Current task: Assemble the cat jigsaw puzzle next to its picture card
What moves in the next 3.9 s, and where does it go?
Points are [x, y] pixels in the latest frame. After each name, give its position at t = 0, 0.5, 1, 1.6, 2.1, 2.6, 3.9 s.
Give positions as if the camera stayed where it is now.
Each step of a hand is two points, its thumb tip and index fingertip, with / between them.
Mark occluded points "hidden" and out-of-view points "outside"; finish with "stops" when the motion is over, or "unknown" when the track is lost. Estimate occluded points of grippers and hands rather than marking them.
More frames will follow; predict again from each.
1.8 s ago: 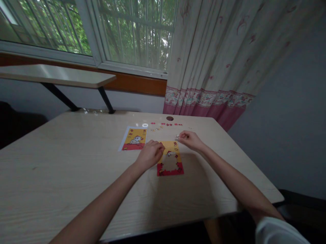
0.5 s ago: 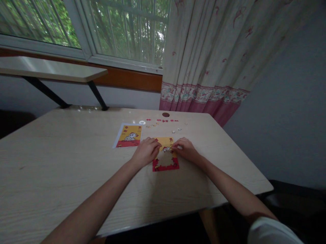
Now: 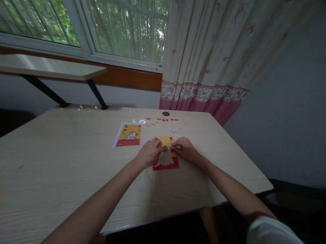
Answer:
white black-marked puzzle piece: [174, 131] [174, 131] [174, 131] [174, 131] [174, 131] [177, 135] [164, 147]
left hand: [159, 151]/[167, 149] [161, 151]/[167, 150] [154, 151]/[161, 149] [148, 153]/[157, 153] [148, 153]/[158, 153] [148, 153]/[158, 152] [164, 148]/[162, 146]
right hand: [171, 148]/[172, 147] [172, 152]/[171, 152] [172, 151]/[173, 152] [173, 148]/[171, 148] [176, 138]/[173, 135] [177, 136]/[177, 135] [167, 150]/[167, 145]

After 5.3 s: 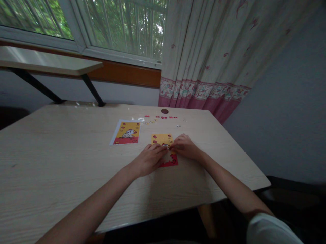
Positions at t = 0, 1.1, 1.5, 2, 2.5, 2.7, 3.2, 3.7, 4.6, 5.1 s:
small white puzzle piece: [178, 126] [178, 126] [178, 126] [178, 126] [178, 126] [178, 126] [179, 130] [177, 135] [166, 143] [163, 144]
left hand: [162, 159]/[169, 152] [160, 157]/[169, 152] [159, 158]/[169, 152] [150, 147]/[153, 143] [153, 150]/[154, 144] [152, 150]/[153, 144] [153, 150]/[154, 144] [153, 148]/[155, 144] [161, 147]/[162, 148] [159, 146]/[159, 148]
right hand: [172, 150]/[171, 147] [173, 148]/[172, 145] [173, 149]/[171, 146] [172, 145]/[170, 142] [168, 148]/[167, 141] [170, 144]/[168, 138] [180, 132]/[179, 130] [179, 135]/[178, 134] [166, 144]/[168, 144] [167, 145]/[166, 145]

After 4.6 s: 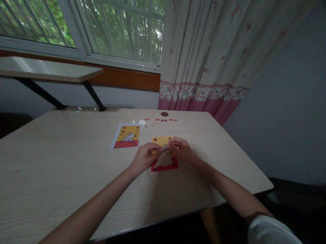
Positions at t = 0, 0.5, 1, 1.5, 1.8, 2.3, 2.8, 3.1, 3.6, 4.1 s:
left hand: [161, 150]/[162, 151] [159, 149]/[160, 152] [155, 150]/[157, 151] [158, 158]/[163, 153] [158, 157]/[162, 153] [158, 157]/[163, 153] [157, 157]/[161, 153] [157, 157]/[161, 154] [151, 153]/[154, 151] [152, 155]/[154, 154]
right hand: [166, 147]/[168, 146] [167, 148]/[167, 148] [169, 148]/[170, 148] [168, 152]/[168, 151] [168, 150]/[168, 149] [168, 150]/[168, 149] [174, 145]/[173, 145] [172, 150]/[172, 145] stops

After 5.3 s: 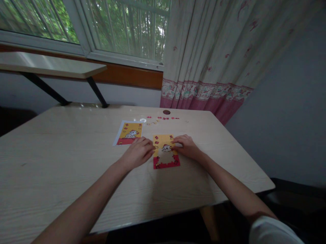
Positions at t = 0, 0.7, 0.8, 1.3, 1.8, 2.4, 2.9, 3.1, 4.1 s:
yellow and white puzzle piece: [158, 121] [158, 121] [158, 121] [158, 121] [176, 132] [169, 140] [163, 143] stops
left hand: [153, 151]/[154, 151] [153, 151]/[154, 149] [154, 151]/[155, 149] [154, 152]/[155, 150] [154, 151]/[156, 150] [159, 147]/[161, 147] stops
right hand: [173, 148]/[172, 142] [172, 148]/[172, 143] [173, 148]/[172, 144] [162, 125]/[158, 121] [177, 132]/[176, 133] [169, 141]/[169, 140] [165, 144]/[163, 141] [164, 145]/[165, 144] [163, 147]/[161, 144]

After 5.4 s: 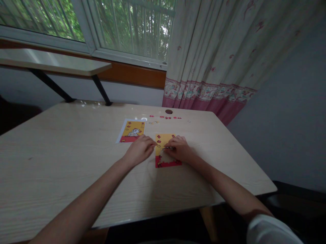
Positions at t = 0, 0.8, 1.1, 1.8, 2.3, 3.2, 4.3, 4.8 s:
pale yellow-edged puzzle piece: [156, 122] [156, 122] [156, 122] [156, 122] [156, 122] [156, 122] [160, 124] [177, 133]
left hand: [154, 145]/[157, 146] [158, 155]/[164, 154] [158, 155]/[164, 153] [159, 155]/[166, 153] [153, 146]/[156, 143] [155, 149]/[156, 143] stops
right hand: [164, 150]/[165, 147] [166, 151]/[165, 151] [172, 146]/[170, 142] [175, 147]/[173, 139] [175, 147]/[173, 139] [175, 146]/[174, 138] [162, 126]/[161, 126] [177, 131]/[178, 132]

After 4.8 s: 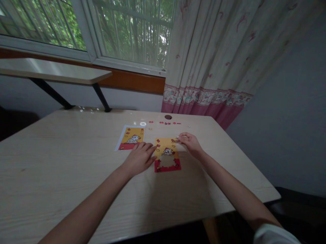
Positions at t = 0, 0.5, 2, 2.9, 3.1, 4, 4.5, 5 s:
pale yellow-edged puzzle piece: [177, 139] [169, 148] [170, 155] [171, 152] [170, 151] [172, 154] stops
left hand: [155, 156]/[157, 149] [163, 149]/[164, 150] [163, 160]/[166, 159] [166, 154]/[167, 156] [167, 153]/[167, 154] [164, 150]/[165, 153] [162, 162]/[169, 157] [163, 162]/[169, 158]
right hand: [177, 137]/[178, 138] [170, 148]/[171, 148] [174, 158]/[173, 154] [173, 155]/[172, 151] [172, 154]/[172, 150] [175, 155]/[174, 154] [175, 156]/[176, 156] [175, 158]/[174, 157]

